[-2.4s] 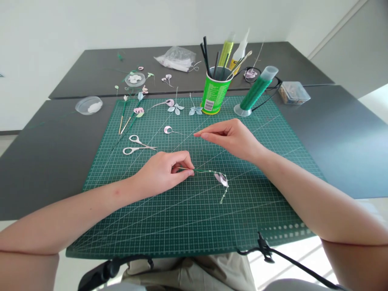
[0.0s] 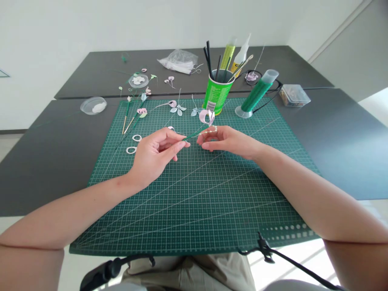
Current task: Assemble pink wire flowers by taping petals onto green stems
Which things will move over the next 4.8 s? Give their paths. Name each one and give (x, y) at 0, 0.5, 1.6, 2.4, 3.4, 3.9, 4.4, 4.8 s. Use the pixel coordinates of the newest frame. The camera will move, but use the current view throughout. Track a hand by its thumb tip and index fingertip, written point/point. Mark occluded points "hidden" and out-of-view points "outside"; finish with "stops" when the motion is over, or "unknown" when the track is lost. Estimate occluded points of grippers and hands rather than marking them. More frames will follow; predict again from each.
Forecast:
pink wire flower on green stem with beaded sprig: (196, 133) (200, 140) (202, 147) (204, 141) (206, 143) (203, 143) (206, 151) (207, 153)
left hand: (187, 144)/(185, 144) (188, 148)/(188, 148) (191, 155)/(191, 157) (194, 151)/(193, 152) (197, 152)/(196, 156) (198, 151)/(190, 157) (195, 158)/(194, 163) (195, 159)/(191, 165)
right hand: (199, 149)/(197, 146) (210, 135)/(205, 134) (219, 115)/(209, 117) (190, 145)/(193, 145) (190, 147)/(201, 149) (194, 151)/(194, 146) (193, 154)/(200, 149) (192, 154)/(199, 153)

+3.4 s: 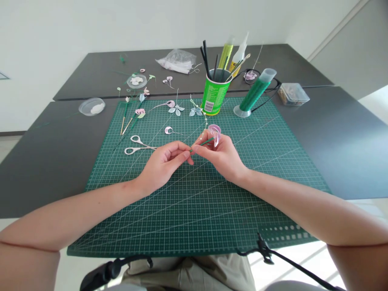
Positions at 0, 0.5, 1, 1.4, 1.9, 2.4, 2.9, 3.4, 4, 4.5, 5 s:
pink wire flower on green stem with beaded sprig: (202, 144) (199, 144) (202, 152) (203, 154) (192, 142) (197, 156) (200, 169) (205, 168) (179, 115) (181, 124) (202, 164)
left hand: (193, 153)/(193, 157) (194, 152)/(186, 158) (192, 158)/(190, 164) (192, 160)/(188, 166) (183, 148)/(182, 148) (184, 160)/(186, 164) (186, 170)/(187, 175) (189, 170)/(188, 176) (168, 128)/(171, 124) (172, 133)/(175, 132) (191, 165)/(190, 168)
right hand: (186, 148)/(198, 150) (189, 151)/(191, 147) (189, 155)/(196, 150) (188, 155)/(195, 154) (193, 167)/(187, 168) (210, 171)/(205, 176) (206, 107)/(201, 113) (202, 123)/(197, 124) (203, 153)/(199, 155) (206, 196)/(197, 199) (227, 179)/(210, 180)

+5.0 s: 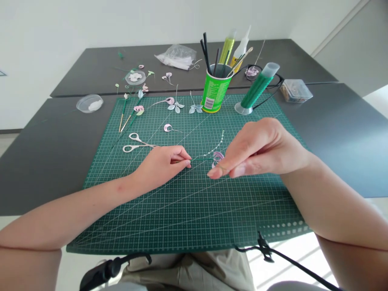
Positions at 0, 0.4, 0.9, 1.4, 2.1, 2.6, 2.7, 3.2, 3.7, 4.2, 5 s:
pink wire flower on green stem with beaded sprig: (201, 162) (205, 168) (211, 174) (192, 136) (187, 130) (186, 130) (187, 130) (196, 146) (202, 167) (205, 182) (208, 191)
left hand: (190, 163)/(189, 166) (192, 171)/(191, 176) (195, 174)/(193, 178) (180, 148)/(179, 149) (183, 142)/(179, 142) (183, 143)/(179, 141) (184, 142)/(179, 140) (188, 159)/(186, 158) (190, 173)/(190, 177) (192, 185)/(193, 188) (196, 193)/(193, 195)
right hand: (228, 177)/(210, 178) (216, 122)/(208, 120) (206, 118)/(199, 119) (203, 132)/(201, 134) (214, 110)/(218, 117) (187, 148)/(179, 136) (187, 148)/(181, 140) (194, 159)/(190, 167) (210, 125)/(201, 130) (207, 135)/(198, 134) (200, 129)/(192, 130)

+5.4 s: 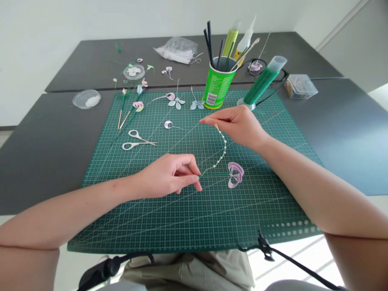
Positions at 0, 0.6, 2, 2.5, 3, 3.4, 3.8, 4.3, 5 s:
pink wire flower on green stem with beaded sprig: (213, 175) (210, 157) (201, 149) (211, 174) (215, 183) (212, 175) (214, 178) (217, 186) (219, 183)
left hand: (200, 181)/(193, 180) (196, 164)/(190, 165) (185, 153)/(189, 155) (196, 177)/(198, 182) (200, 185)/(201, 192) (204, 178)/(204, 186) (205, 178)/(205, 189) (206, 189)/(205, 193) (206, 188)/(199, 188)
right hand: (204, 121)/(200, 125) (203, 131)/(205, 136) (208, 190)/(189, 194) (213, 135)/(201, 133) (209, 136)/(200, 136) (215, 139)/(203, 138) (217, 152)/(204, 144) (206, 143)/(193, 142) (201, 129)/(198, 134)

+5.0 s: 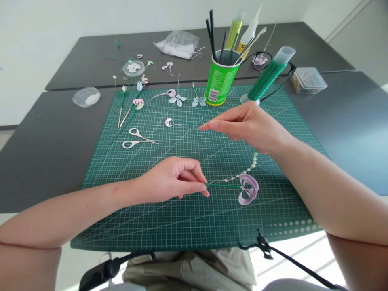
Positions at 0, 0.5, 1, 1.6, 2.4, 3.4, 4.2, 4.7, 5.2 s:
pink wire flower on green stem with beaded sprig: (221, 183) (206, 142) (189, 117) (198, 135) (202, 146) (202, 138) (201, 137) (199, 134) (199, 134)
left hand: (208, 188)/(201, 188) (196, 154)/(188, 157) (180, 129)/(181, 131) (193, 144)/(187, 149) (195, 152)/(189, 157) (196, 147)/(190, 151) stops
right hand: (203, 126)/(200, 132) (207, 133)/(213, 140) (206, 139)/(207, 146) (215, 104)/(213, 115) (200, 131)/(209, 134) (214, 113)/(205, 121) (207, 112)/(201, 119) (204, 111)/(212, 132) (206, 121)/(217, 132)

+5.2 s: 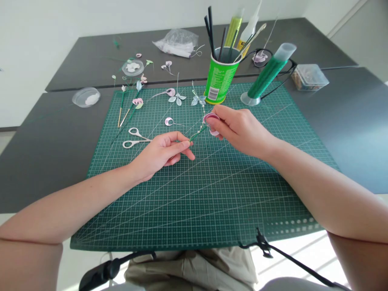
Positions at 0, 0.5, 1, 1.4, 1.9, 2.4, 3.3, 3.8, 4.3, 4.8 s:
pink wire flower on green stem with beaded sprig: (198, 133) (200, 136) (191, 124) (192, 127) (192, 125) (196, 138) (210, 176) (214, 184) (215, 175) (205, 138)
left hand: (195, 144)/(187, 149) (194, 146)/(189, 150) (192, 137)/(186, 142) (195, 139)/(186, 143) (192, 137)/(187, 140) (191, 146)/(192, 149) (204, 178)/(197, 183) (205, 185)/(198, 190) (204, 179)/(197, 181) (196, 153)/(189, 154)
right hand: (205, 120)/(216, 131) (206, 121)/(208, 133) (214, 100)/(216, 129) (198, 136)/(179, 128) (198, 137)/(195, 141) (199, 139)/(200, 150) (211, 117)/(197, 118) (209, 122)/(192, 124) (208, 121)/(195, 122) (217, 127)/(205, 133)

